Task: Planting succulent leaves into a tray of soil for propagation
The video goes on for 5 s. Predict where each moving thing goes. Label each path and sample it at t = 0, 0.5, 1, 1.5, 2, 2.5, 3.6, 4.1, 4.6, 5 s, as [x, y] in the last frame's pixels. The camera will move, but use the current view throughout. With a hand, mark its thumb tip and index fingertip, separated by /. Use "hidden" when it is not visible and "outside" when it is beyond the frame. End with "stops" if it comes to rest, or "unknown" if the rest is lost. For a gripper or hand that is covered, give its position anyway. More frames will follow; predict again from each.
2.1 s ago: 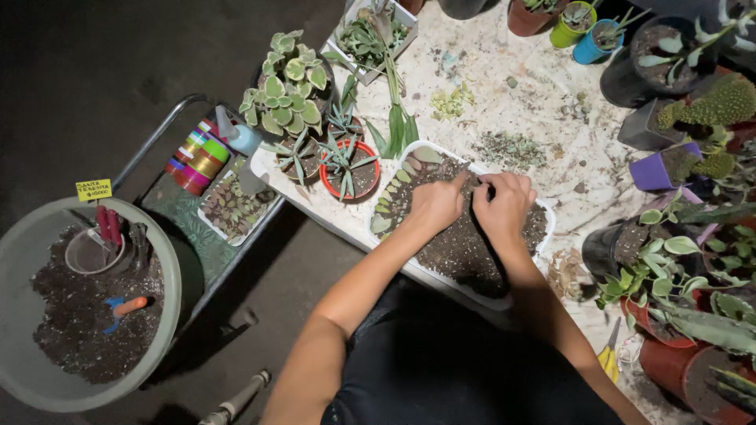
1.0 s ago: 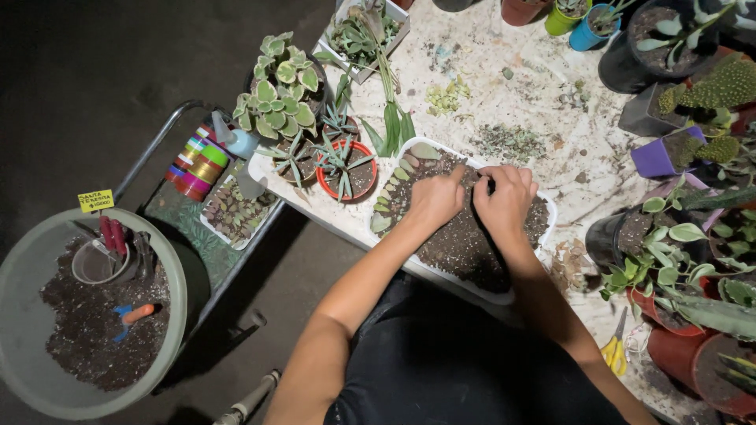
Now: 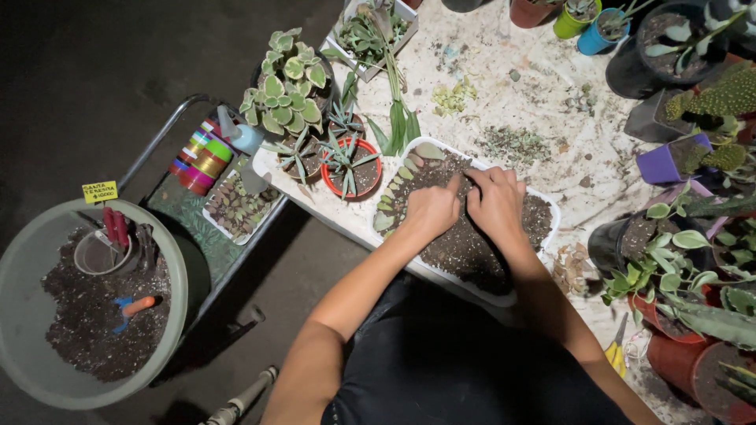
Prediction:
left hand: [454, 199]/[458, 180] [456, 196]/[459, 175] [460, 192]/[462, 170] [458, 202]/[461, 194] [451, 219]/[463, 202] [449, 218]/[452, 200] [427, 218]/[425, 215] [417, 205]/[414, 203] [398, 204]/[396, 204] [352, 214]/[356, 219]
right hand: [475, 191]/[468, 177] [476, 190]/[470, 181] [475, 191]/[469, 178] [484, 190]/[495, 192] [538, 210]/[545, 206] [555, 199]/[559, 195] [480, 87]/[479, 89] [484, 80]/[480, 80] [455, 80]/[453, 73] [462, 85]/[455, 88]

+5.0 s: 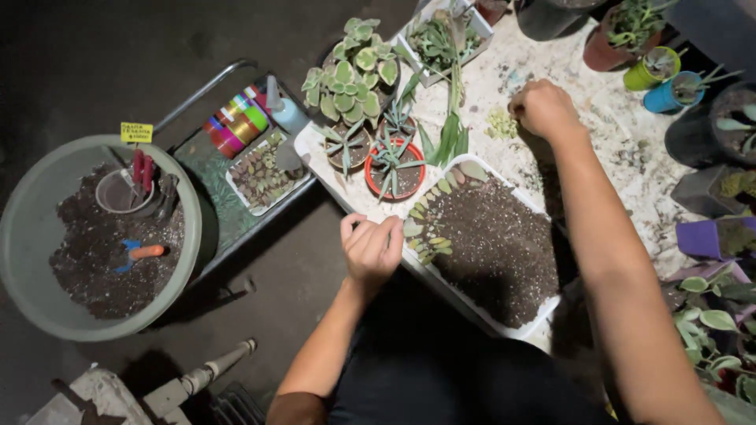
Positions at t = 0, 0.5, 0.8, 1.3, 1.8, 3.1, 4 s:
small green succulent leaf: hidden hidden hidden hidden hidden [464, 227] [437, 241]
yellow-green oblong succulent leaf: hidden hidden hidden [444, 218] [350, 250] [373, 260] [371, 251]
left hand: [396, 219]/[399, 225] [418, 201]/[419, 192] [501, 178]/[505, 159] [447, 208]/[462, 205] [343, 240]/[358, 230] [367, 249]/[380, 241] [364, 240]/[378, 233]
right hand: [521, 112]/[513, 114] [542, 104]/[545, 102] [495, 180]/[498, 174] [487, 226]/[489, 217] [440, 241]/[447, 238] [472, 230]/[479, 224] [447, 243]/[451, 241]

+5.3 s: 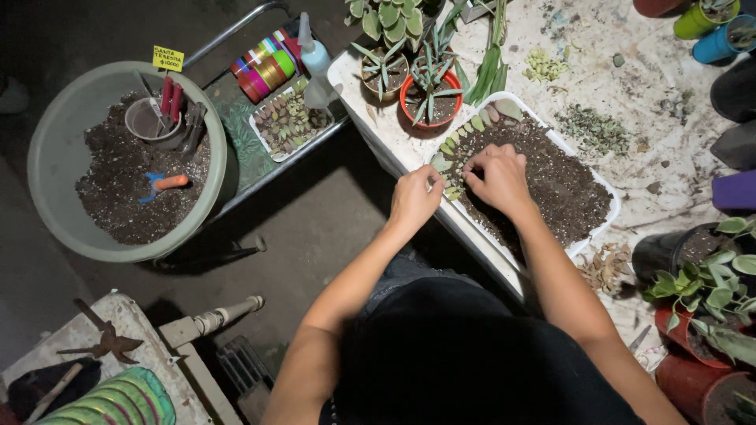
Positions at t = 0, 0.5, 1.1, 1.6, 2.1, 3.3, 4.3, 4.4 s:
left hand: [441, 183]/[439, 182] [440, 181]/[436, 180] [442, 180]/[439, 180] [442, 180]/[438, 180] [446, 186]/[441, 184] [456, 190]/[444, 192] [457, 197]/[443, 202] [462, 196]/[448, 200]
right hand: [466, 177]/[470, 174] [467, 179]/[471, 176] [466, 177]/[468, 175] [473, 182]/[482, 176] [470, 181]/[478, 177] [483, 190]/[489, 187] [473, 182]/[479, 180] [475, 182]/[479, 180]

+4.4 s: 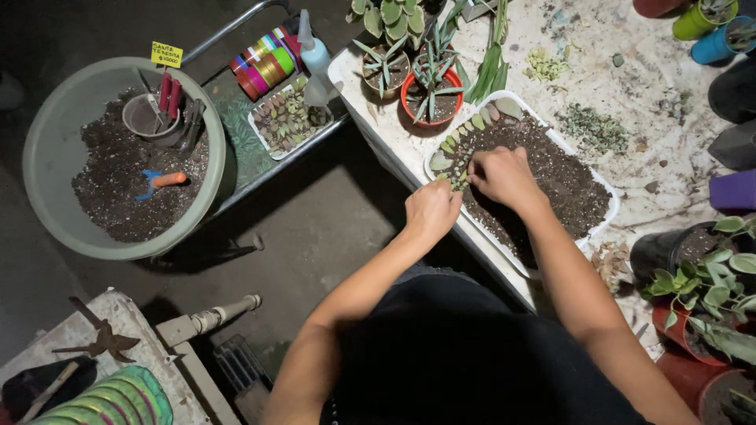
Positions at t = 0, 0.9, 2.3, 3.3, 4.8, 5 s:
yellow-green oblong succulent leaf: hidden hidden [471, 173] [499, 166] stops
small pale green succulent leaf: hidden hidden [522, 165] [505, 203] [492, 192] [496, 195]
left hand: [460, 194]/[446, 198] [454, 189]/[439, 198] [449, 133]/[487, 151] [501, 207]/[505, 198] [447, 210]/[452, 200] [455, 202]/[461, 200]
right hand: [472, 180]/[477, 178] [478, 171]/[479, 168] [527, 164]/[528, 159] [503, 209]/[508, 203] [492, 212]/[492, 199] [498, 207]/[495, 198]

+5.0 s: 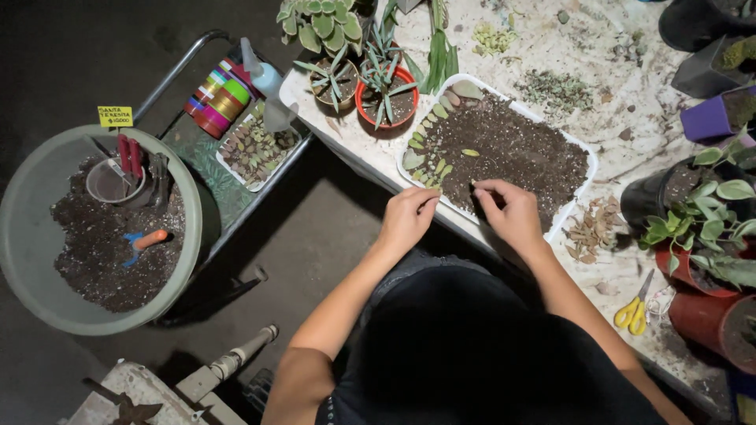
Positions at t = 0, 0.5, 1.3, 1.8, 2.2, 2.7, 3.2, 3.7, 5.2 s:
small pale green succulent leaf: [474, 182] [492, 204] [536, 213] [550, 152] [539, 170] [479, 194] [452, 192] [444, 186] [450, 195]
left hand: [436, 198]/[441, 194] [456, 212]/[463, 205] [472, 220]/[480, 209] [505, 222]/[510, 213] [509, 196]/[509, 188] [445, 199]/[449, 197] [437, 193]/[440, 192] [425, 187]/[431, 182] [439, 201]/[439, 199]
right hand: [479, 193]/[474, 185] [498, 204]/[494, 197] [535, 211]/[533, 207] [557, 155]/[554, 152] [544, 177]/[543, 173] [479, 202]/[479, 202] [453, 200]/[450, 197] [452, 198]/[445, 188] [454, 207]/[455, 210]

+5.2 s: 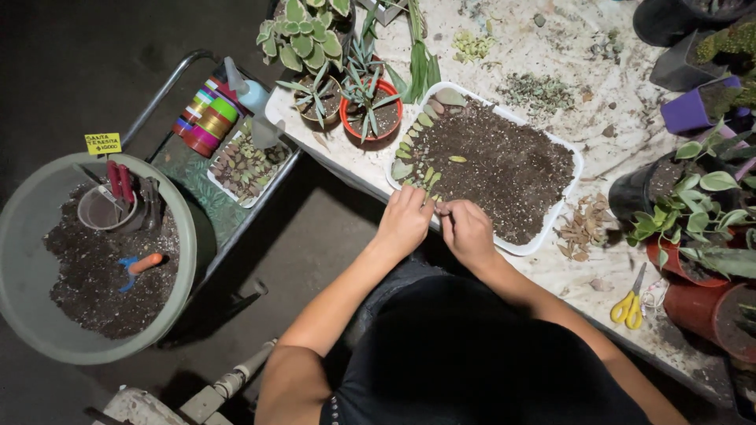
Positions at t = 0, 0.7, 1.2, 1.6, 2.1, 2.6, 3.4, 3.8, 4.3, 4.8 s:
yellow-green oblong succulent leaf: [457, 158] [457, 158] [457, 158] [454, 158] [459, 175] [453, 201] [443, 203] [443, 202] [447, 201] hidden
left hand: [428, 206]/[429, 204] [432, 209]/[430, 202] [432, 213]/[432, 201] [414, 199]/[420, 191] [432, 216]/[437, 206] [435, 211]/[434, 204] stops
right hand: [443, 211]/[444, 215] [446, 209]/[446, 213] [441, 210]/[446, 207] [461, 161]/[460, 154] [461, 179]/[459, 175] [455, 209]/[452, 204] [445, 217]/[442, 213] [447, 216]/[442, 211] [452, 213]/[449, 210] [444, 214]/[441, 213]

